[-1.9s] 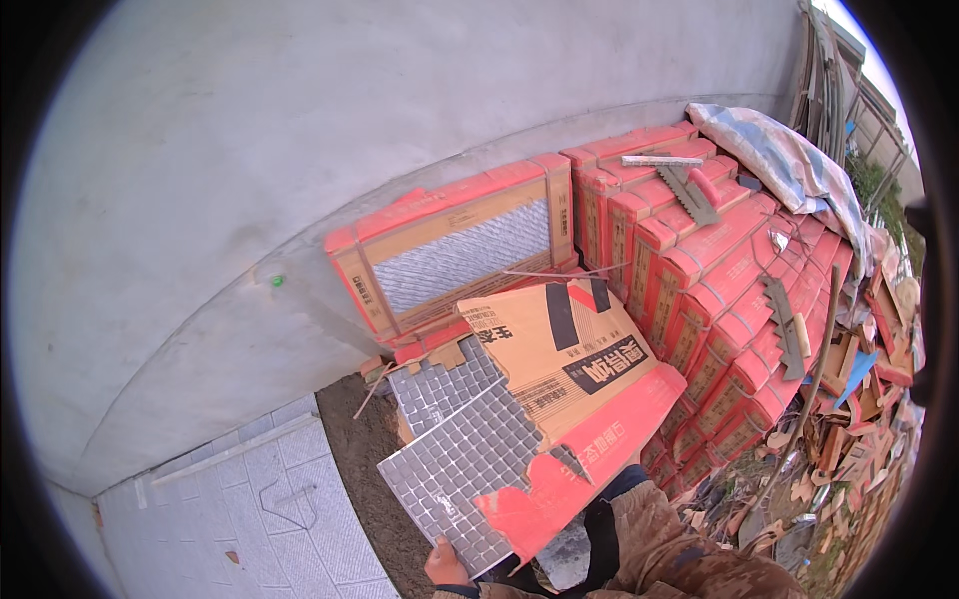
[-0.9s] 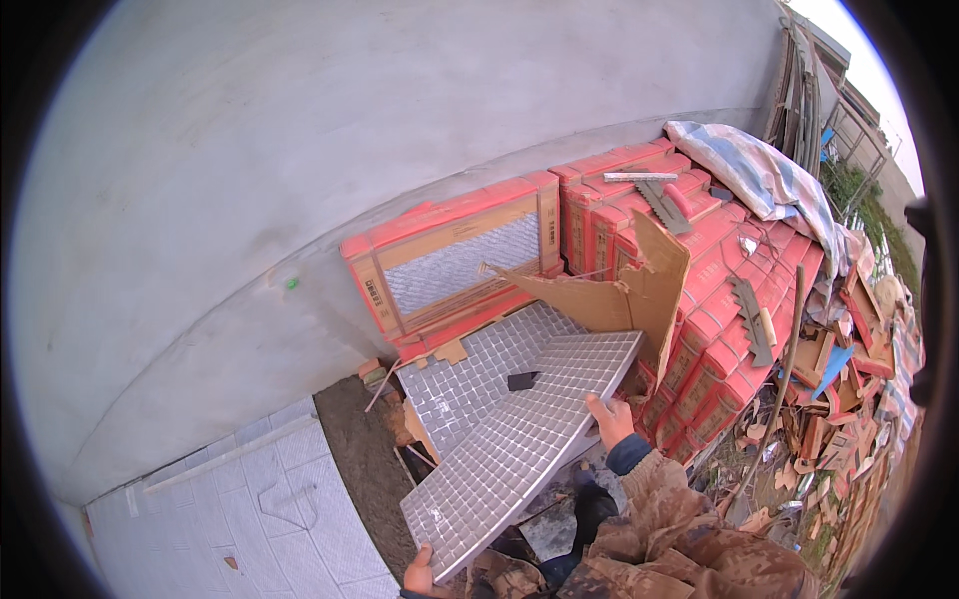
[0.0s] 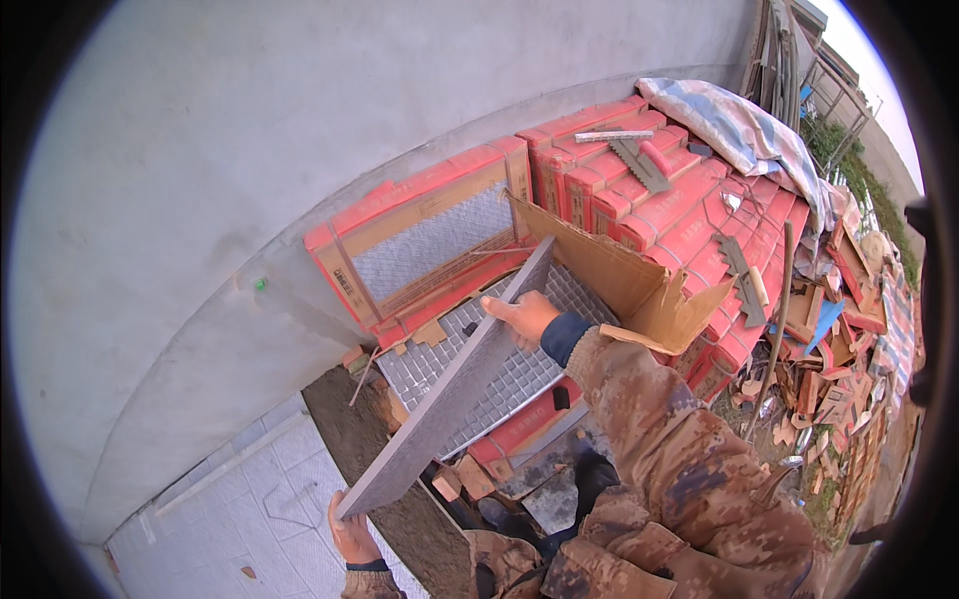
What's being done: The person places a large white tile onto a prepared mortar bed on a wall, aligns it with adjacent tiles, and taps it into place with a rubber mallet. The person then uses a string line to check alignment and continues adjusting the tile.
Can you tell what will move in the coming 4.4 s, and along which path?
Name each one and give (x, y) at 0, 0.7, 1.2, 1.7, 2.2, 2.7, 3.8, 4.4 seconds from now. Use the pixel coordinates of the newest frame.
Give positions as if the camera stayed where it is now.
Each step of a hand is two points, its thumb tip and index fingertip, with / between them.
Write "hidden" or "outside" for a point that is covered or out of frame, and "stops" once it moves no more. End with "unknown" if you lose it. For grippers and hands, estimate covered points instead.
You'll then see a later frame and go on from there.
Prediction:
large white textured tile: (453, 389) (451, 379) (475, 398) (470, 419) (458, 512) (453, 552) (477, 591) (472, 576)
torn cardboard box lid: (622, 285) (641, 254) (646, 226) (640, 227) (604, 250) (544, 314) stops
left hand: (334, 518)/(338, 492) (341, 507)/(344, 484) (390, 510)/(379, 496) (388, 515)/(377, 510) (394, 596)/(396, 591) outside outside outside
right hand: (486, 301)/(511, 330) (539, 266)/(539, 245) (567, 284)/(556, 253) (567, 276)/(556, 268) (462, 386)/(480, 359) (401, 472)/(425, 438) (437, 532)/(439, 507) (458, 507)/(459, 489)

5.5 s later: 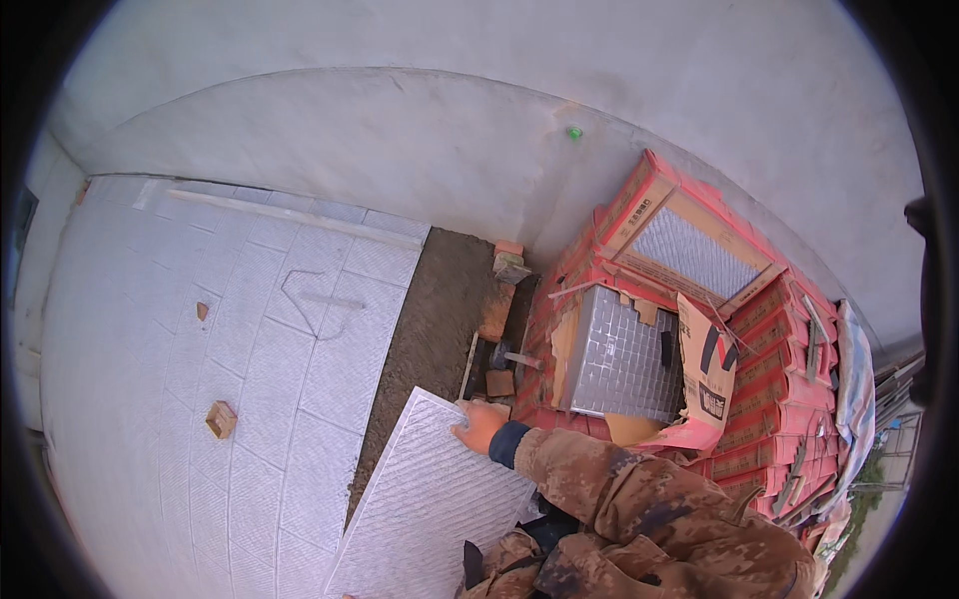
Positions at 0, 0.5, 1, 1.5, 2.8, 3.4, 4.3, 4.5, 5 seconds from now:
large white textured tile: (427, 506) (421, 528) (414, 520) (408, 531) (421, 509) (423, 480) (454, 421) (463, 419) (460, 392)
left hand: (349, 591)/outside (343, 573)/(353, 584) (337, 562)/(347, 575) (333, 561)/(343, 575) (332, 555)/(344, 568) (332, 557)/(347, 567) (377, 516)/(396, 534) (390, 515)/(408, 531) (396, 478)/(412, 494)
right hand: (454, 428)/(462, 402) (449, 455)/(458, 429) (447, 450)/(456, 425) (432, 462)/(439, 436) (454, 437)/(463, 414) (451, 387)/(458, 367) (475, 326)/(472, 321) (482, 322)/(488, 320) (495, 307)/(502, 303)

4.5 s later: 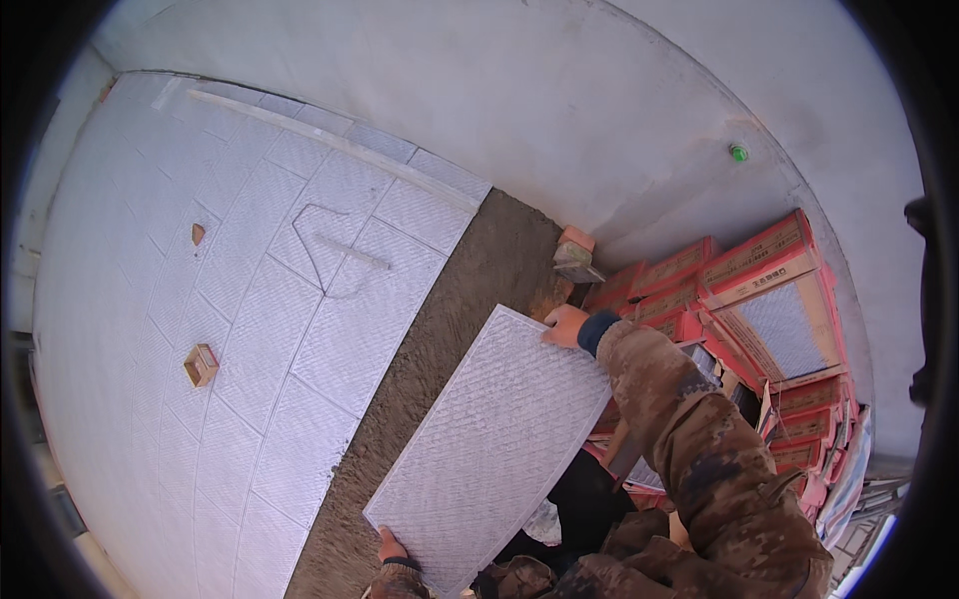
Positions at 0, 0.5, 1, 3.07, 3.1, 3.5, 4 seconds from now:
large white textured tile: (487, 443) (487, 403) (469, 363) (458, 358) (459, 357) (456, 351) (473, 327)
left hand: (378, 522)/(393, 537) (391, 479)/(404, 494) (380, 447)/(396, 453) (377, 430)/(388, 423) (376, 430)/(388, 423) (377, 431)/(388, 425) (398, 403)/(409, 394)
right hand: (541, 338)/(548, 334) (555, 314)/(562, 309) (536, 283)/(537, 277) (546, 309)/(553, 305) (544, 311)/(549, 308) (532, 316)/(530, 317) (552, 288)/(548, 283)

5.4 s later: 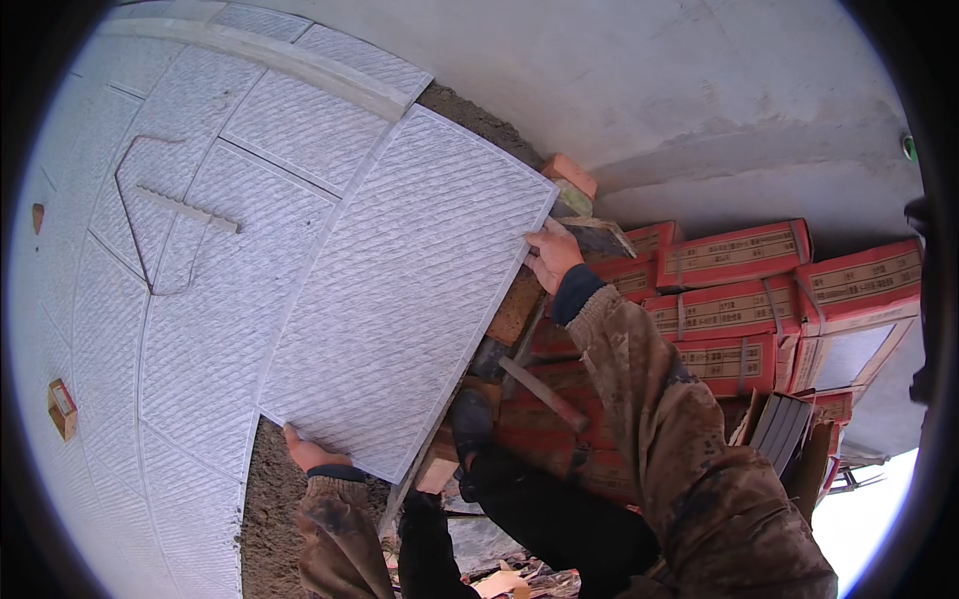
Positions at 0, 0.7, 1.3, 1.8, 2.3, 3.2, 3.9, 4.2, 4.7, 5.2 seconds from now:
left hand: (285, 422)/(302, 405) (290, 424)/(306, 408) (302, 429)/(322, 414) (306, 428)/(322, 414) (313, 430)/(326, 415) (312, 433)/(322, 422) (319, 483)/(322, 471) (363, 547)/(364, 536) outside (411, 578)/(403, 570)
right hand: (529, 233)/(525, 211) (524, 234)/(521, 215) (521, 230)/(517, 210) (514, 237)/(515, 219) (500, 259)/(499, 248) (489, 298)/(479, 293) (494, 349)/(495, 333) (526, 404)/(525, 386) (523, 459)/(525, 439) (530, 504)/(526, 490)

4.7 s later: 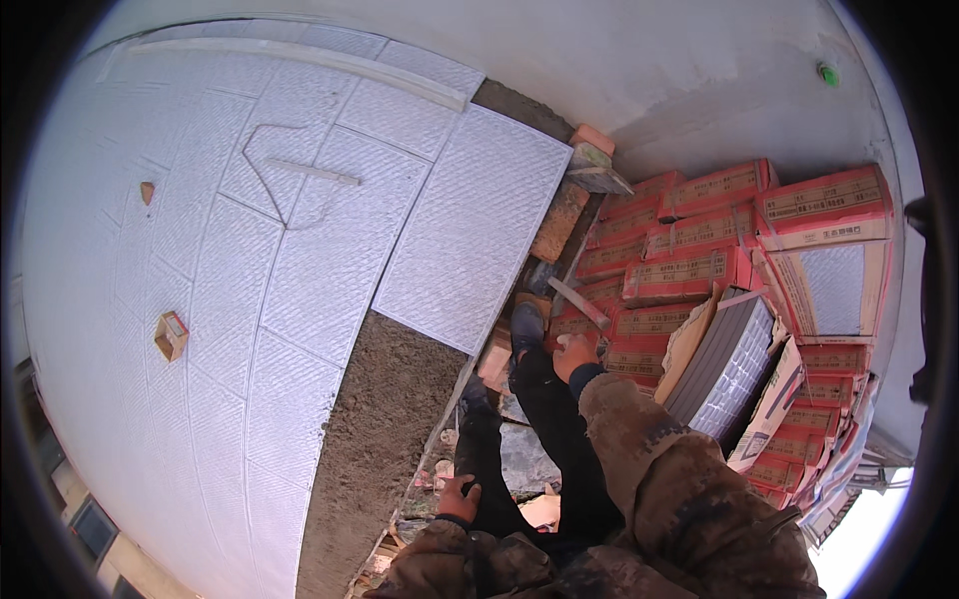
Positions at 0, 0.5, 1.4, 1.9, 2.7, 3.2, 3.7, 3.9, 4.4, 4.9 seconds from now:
left hand: (477, 487)/(469, 477) (462, 453)/(457, 448) (435, 330)/(436, 329) (429, 328)/(432, 326) (434, 336)/(444, 336) (433, 332)/(447, 332) (464, 357)/(458, 356) (468, 359)/(457, 356) (412, 329)/(421, 324) (412, 328)/(424, 315)
right hand: (558, 349)/(561, 337) (558, 378)/(556, 369) (574, 440)/(570, 432) (569, 440)/(567, 432) (521, 335)/(524, 325) (522, 262)/(521, 249) (521, 267)/(520, 253) (526, 264)/(527, 248) (541, 209)/(540, 207) (547, 203)/(540, 201)

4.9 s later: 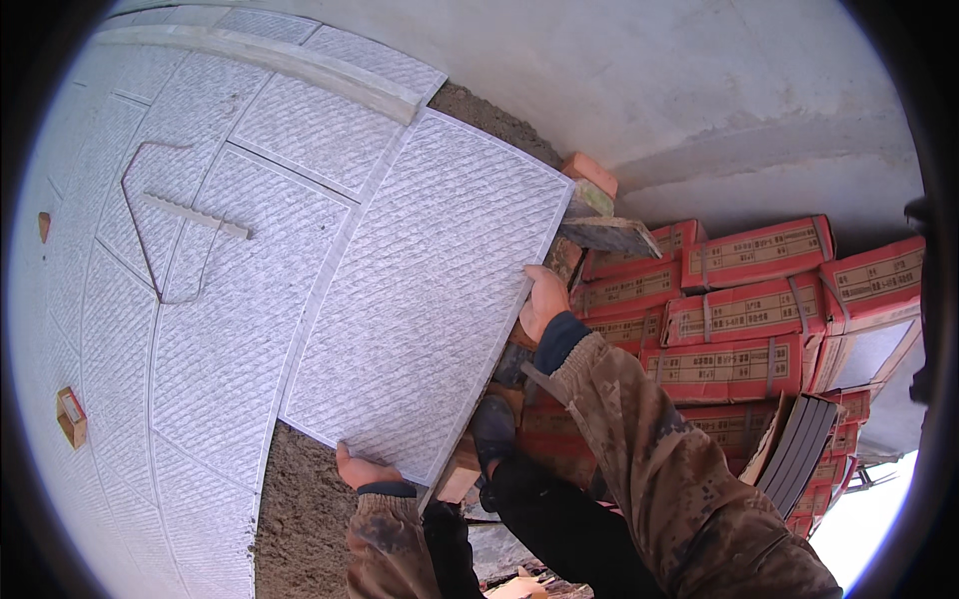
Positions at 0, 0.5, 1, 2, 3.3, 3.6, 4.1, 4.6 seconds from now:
large white textured tile: (420, 292) (422, 294) (432, 283) (436, 262) (466, 236) (452, 243) (465, 239) (471, 237)
left hand: (341, 440)/(355, 419) (331, 431)/(347, 417) (331, 430)/(350, 407) (340, 402)/(358, 385) (520, 370)/(501, 306) (483, 367)/(480, 311) (491, 365)/(511, 316) (488, 371)/(515, 312)
right hand: (527, 265)/(515, 261) (535, 254)/(517, 251) (553, 237)/(539, 241) (539, 230)/(527, 224) (620, 209)/(606, 194) (601, 201)/(582, 182) (588, 194)/(572, 179) (583, 190)/(575, 188)

